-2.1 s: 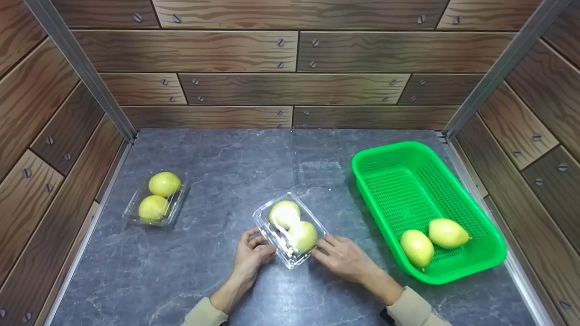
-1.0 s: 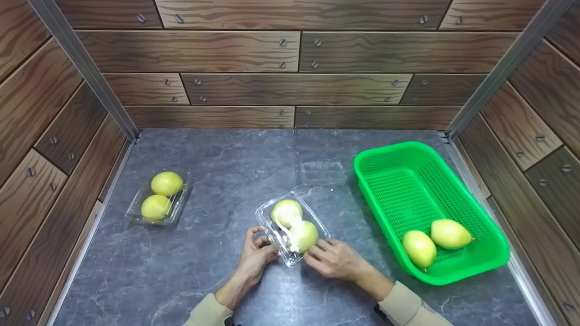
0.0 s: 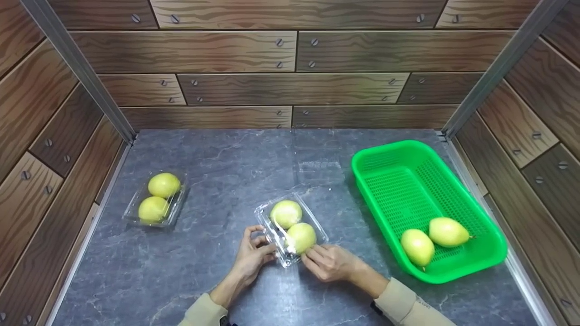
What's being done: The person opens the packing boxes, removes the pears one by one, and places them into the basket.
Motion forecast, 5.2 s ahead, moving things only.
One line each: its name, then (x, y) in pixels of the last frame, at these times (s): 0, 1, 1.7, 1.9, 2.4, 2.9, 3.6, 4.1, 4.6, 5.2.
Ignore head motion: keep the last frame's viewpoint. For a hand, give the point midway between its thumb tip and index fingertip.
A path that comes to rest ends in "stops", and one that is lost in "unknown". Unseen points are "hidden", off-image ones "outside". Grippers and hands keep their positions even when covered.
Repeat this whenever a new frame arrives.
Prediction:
left hand: (281, 240) (279, 240) (281, 240) (281, 240) (281, 242) (280, 242) (266, 224) (266, 214) (272, 211) (275, 212)
right hand: (312, 259) (312, 258) (313, 256) (313, 256) (322, 237) (335, 234) (341, 233) stops

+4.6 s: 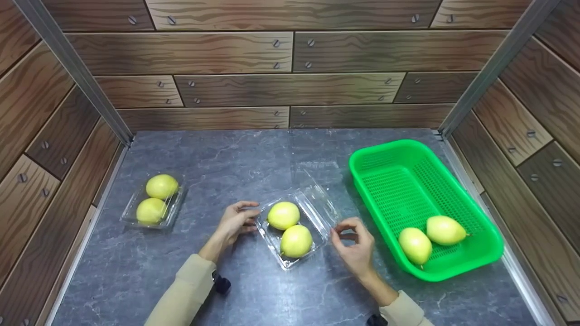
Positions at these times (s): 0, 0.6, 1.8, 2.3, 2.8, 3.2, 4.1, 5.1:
clear plastic clamshell box: (295, 225) (295, 225) (290, 225) (286, 225) (280, 225) (277, 225) (264, 222) (259, 218)
yellow-green pear: (296, 242) (296, 242) (295, 242) (293, 242) (290, 242) (289, 243) (278, 239) (272, 235)
yellow-green pear: (284, 216) (284, 216) (274, 222) (267, 226) (263, 230) (261, 233) (249, 233) (243, 232)
left hand: (270, 212) (274, 212) (265, 228) (262, 235) (258, 241) (256, 246) (245, 247) (240, 247)
right hand: (342, 231) (342, 230) (337, 215) (332, 209) (326, 206) (321, 204) (304, 199) (298, 193)

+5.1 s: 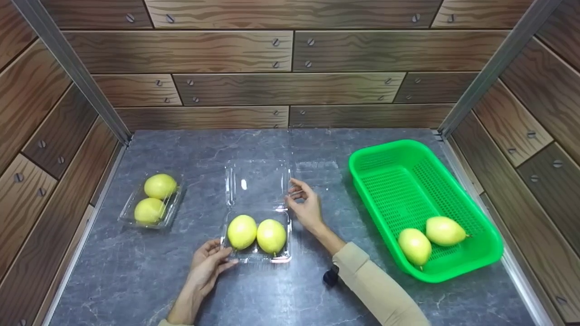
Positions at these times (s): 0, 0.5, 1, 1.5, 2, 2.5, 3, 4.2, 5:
right hand: (298, 193) (296, 192) (296, 194) (299, 196) (302, 196) (300, 197) (290, 211) (271, 238) (271, 240)

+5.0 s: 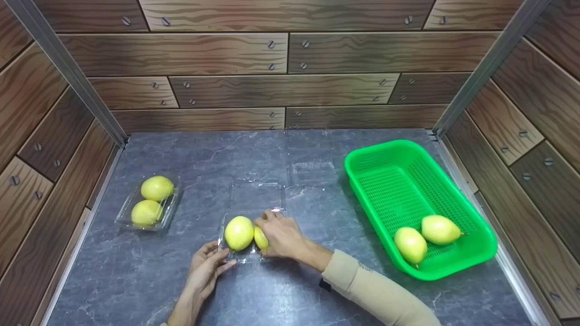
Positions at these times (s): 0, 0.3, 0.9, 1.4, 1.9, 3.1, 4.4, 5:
yellow-green pear: (264, 236) (264, 235) (266, 231) (279, 224) (301, 219) (374, 200) (391, 212) (390, 217)
right hand: (268, 241) (268, 240) (270, 234) (282, 227) (302, 222) (374, 202) (391, 214) (390, 219)

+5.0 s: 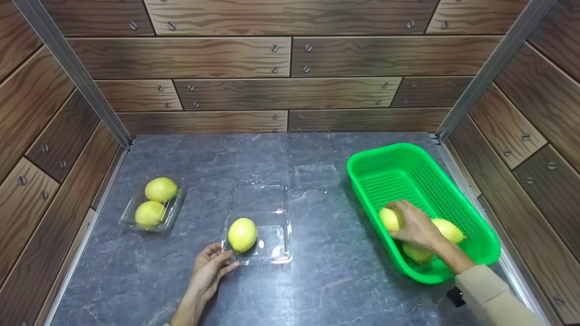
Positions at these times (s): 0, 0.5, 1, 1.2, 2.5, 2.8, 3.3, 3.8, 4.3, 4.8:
right hand: (392, 222) (392, 223) (390, 217) (389, 211) (328, 214) (310, 218) (286, 226) (270, 232) (262, 235) (257, 238)

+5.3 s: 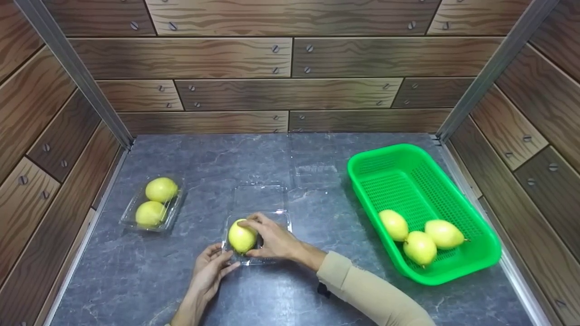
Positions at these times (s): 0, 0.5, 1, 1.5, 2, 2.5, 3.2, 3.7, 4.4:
yellow-green pear: (243, 235) (242, 237) (242, 240) (244, 238) (251, 232) (268, 220) (311, 212) (355, 199) (398, 188)
right hand: (253, 241) (249, 244) (245, 248) (248, 246) (254, 239) (270, 229) (311, 219) (353, 206) (395, 194)

